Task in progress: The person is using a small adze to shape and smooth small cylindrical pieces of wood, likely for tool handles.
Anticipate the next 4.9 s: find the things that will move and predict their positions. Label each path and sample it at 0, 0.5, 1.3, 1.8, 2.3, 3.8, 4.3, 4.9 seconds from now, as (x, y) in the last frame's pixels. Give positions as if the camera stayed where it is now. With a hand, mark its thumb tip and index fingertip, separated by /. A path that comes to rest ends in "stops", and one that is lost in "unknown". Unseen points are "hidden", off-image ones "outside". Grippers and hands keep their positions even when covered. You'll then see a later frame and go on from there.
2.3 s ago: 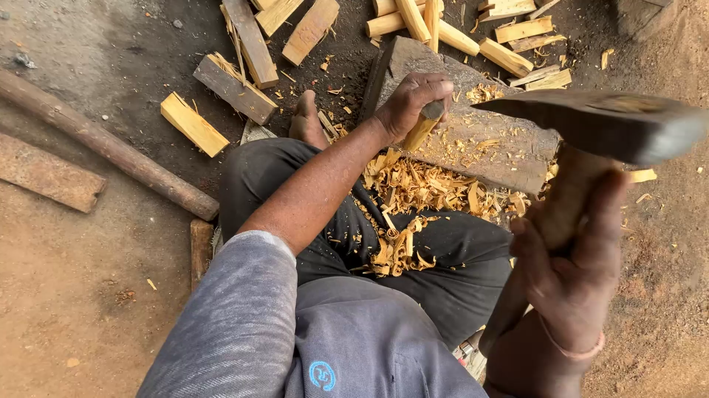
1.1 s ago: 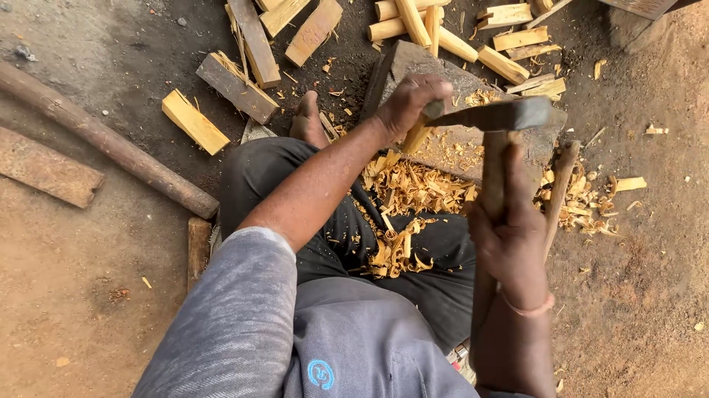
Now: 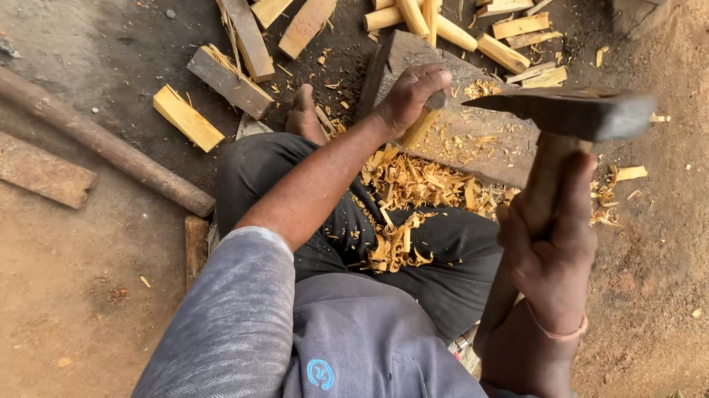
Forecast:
small adze with wooden handle: (551, 177) (536, 179) (543, 182) (524, 180) (483, 171) (493, 166) (465, 172) (464, 190)
left hand: (448, 80)/(442, 95) (442, 76)/(440, 91) (443, 65)/(436, 93) (444, 67)/(438, 90) (440, 69)/(433, 90) (444, 67)/(436, 88) (439, 54)/(437, 80) (427, 43)/(441, 83)
right hand: (508, 213)/(588, 157) (501, 212)/(568, 158) (502, 220)/(575, 167) (498, 209)/(563, 153) (475, 204)/(512, 146) (467, 197)/(507, 136) (458, 197)/(484, 141) (450, 206)/(480, 156)

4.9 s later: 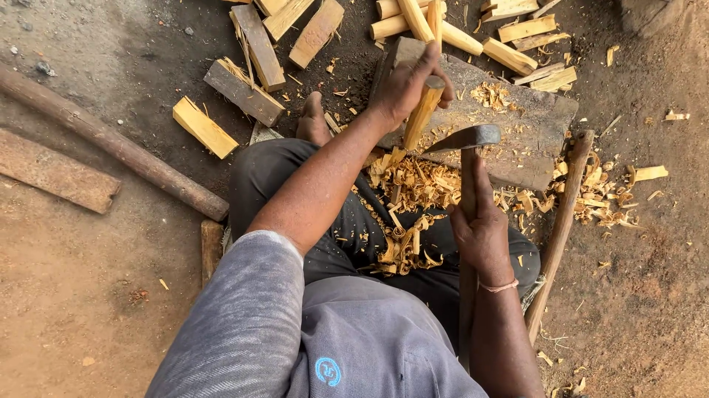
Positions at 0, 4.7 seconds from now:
yellow cylindrical wood piece: (423, 113) (205, 72)
left hand: (428, 52)/(445, 90) (239, 83)/(201, 53)
right hand: (456, 209)/(484, 159) outside

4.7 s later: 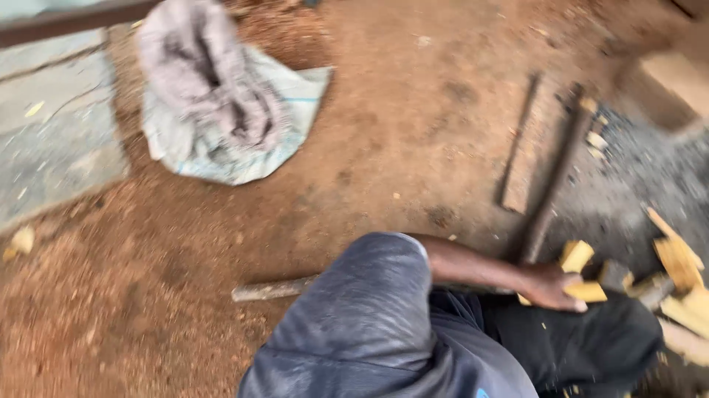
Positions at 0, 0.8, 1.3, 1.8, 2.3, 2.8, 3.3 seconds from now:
yellow cylindrical wood piece: (571, 293) (558, 289) (548, 276) (579, 263) (555, 280) (641, 316) outside
left hand: (583, 311)/(576, 290) (574, 307)/(568, 280) (559, 293)/(557, 264) (587, 289)/(586, 262) (578, 285)/(563, 280) (669, 313)/(675, 317) outside

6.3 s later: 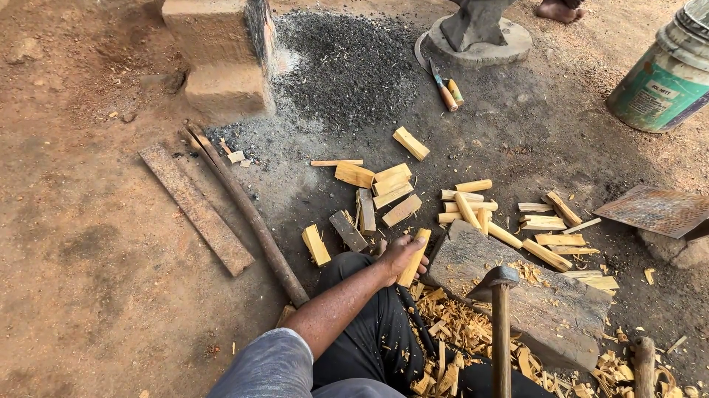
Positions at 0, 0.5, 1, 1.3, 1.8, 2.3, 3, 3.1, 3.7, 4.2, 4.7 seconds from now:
small adze with wooden handle: (501, 326) (501, 326) (501, 326) (501, 326) (501, 326) (501, 326) (508, 326) (514, 323) (509, 336) (512, 329) (506, 340)
yellow cylindrical wood piece: (413, 258) (417, 258) (424, 254) (383, 228) (447, 245) (463, 272) (466, 267) (469, 265) (475, 287) (480, 275) (474, 301)
left hand: (422, 238)/(423, 243) (426, 239)/(426, 245) (431, 237)/(428, 236) (374, 207)/(394, 215) (450, 226)/(453, 227) (466, 243)/(477, 254) (475, 243)/(482, 257) (475, 242)/(482, 255) (489, 272)/(493, 279) (489, 248)/(494, 265) (494, 277)/(491, 292)

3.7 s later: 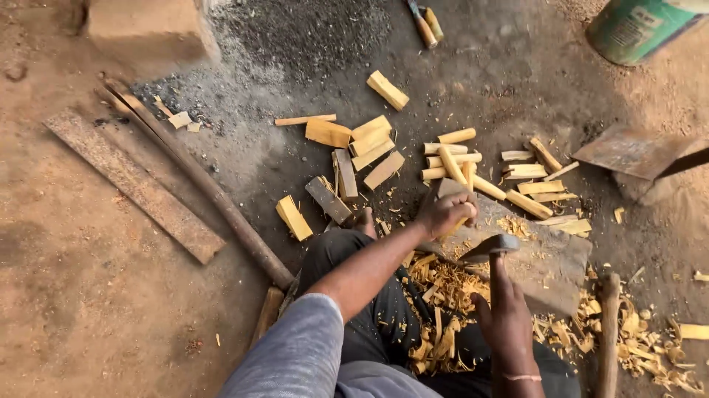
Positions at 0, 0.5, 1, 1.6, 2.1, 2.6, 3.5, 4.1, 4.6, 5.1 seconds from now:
small adze with wooden handle: (500, 282) (504, 276) (496, 285) (487, 284) (484, 281) (507, 258) (526, 243) (529, 247) (500, 244) (508, 245)
yellow cylindrical wood piece: (455, 221) (462, 209) (455, 238) (447, 222) (444, 221) (444, 226) stops
left hand: (471, 205)/(474, 211) (472, 180)/(476, 197) (477, 211)/(473, 226) (459, 196)/(458, 201) (459, 195)/(454, 206) (462, 194)/(456, 212) stops
right hand: (473, 294)/(500, 253) (475, 295)/(503, 251) (473, 302)/(497, 259) (471, 302)/(501, 260) (468, 304)/(499, 261) (494, 300)/(517, 242) (508, 280)/(539, 223) (507, 277)/(546, 223) (488, 278)/(514, 225) (500, 273)/(534, 220)

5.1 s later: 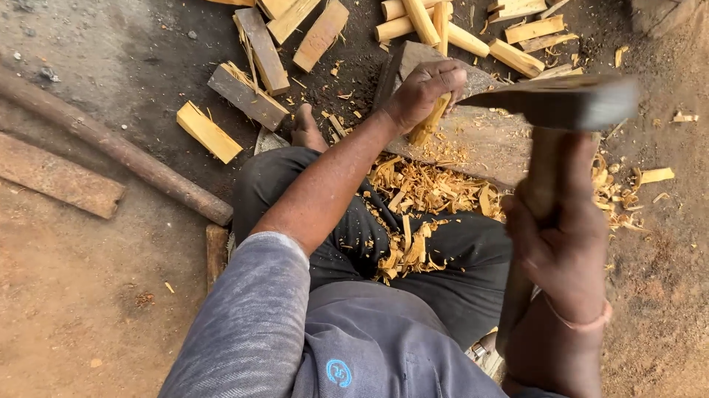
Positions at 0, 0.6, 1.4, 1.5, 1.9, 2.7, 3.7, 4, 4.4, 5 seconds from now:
small adze with wooden handle: (545, 177) (572, 191) (489, 171) (493, 172) (492, 170) (533, 249) (533, 249) (533, 249) (534, 237) (476, 152)
yellow cylindrical wood piece: (431, 117) (433, 119) (440, 109) (443, 104) (438, 104) outside outside (482, 385) (454, 187) (437, 69)
left hand: (467, 78)/(458, 96) (468, 79)/(461, 95) (472, 60)/(464, 84) (473, 53)/(466, 80) (452, 45)/(456, 87) outside/(419, 394) outside outside/(476, 376) (495, 256)/(459, 236) (456, 7)/(451, 40)
right hand: (514, 200)/(584, 130) (526, 213)/(606, 149) (472, 188)/(501, 137) (471, 187)/(508, 136) (468, 179)/(509, 130) (497, 301)/(494, 251) outside outside (547, 276)/(586, 251) (461, 199)/(492, 152)

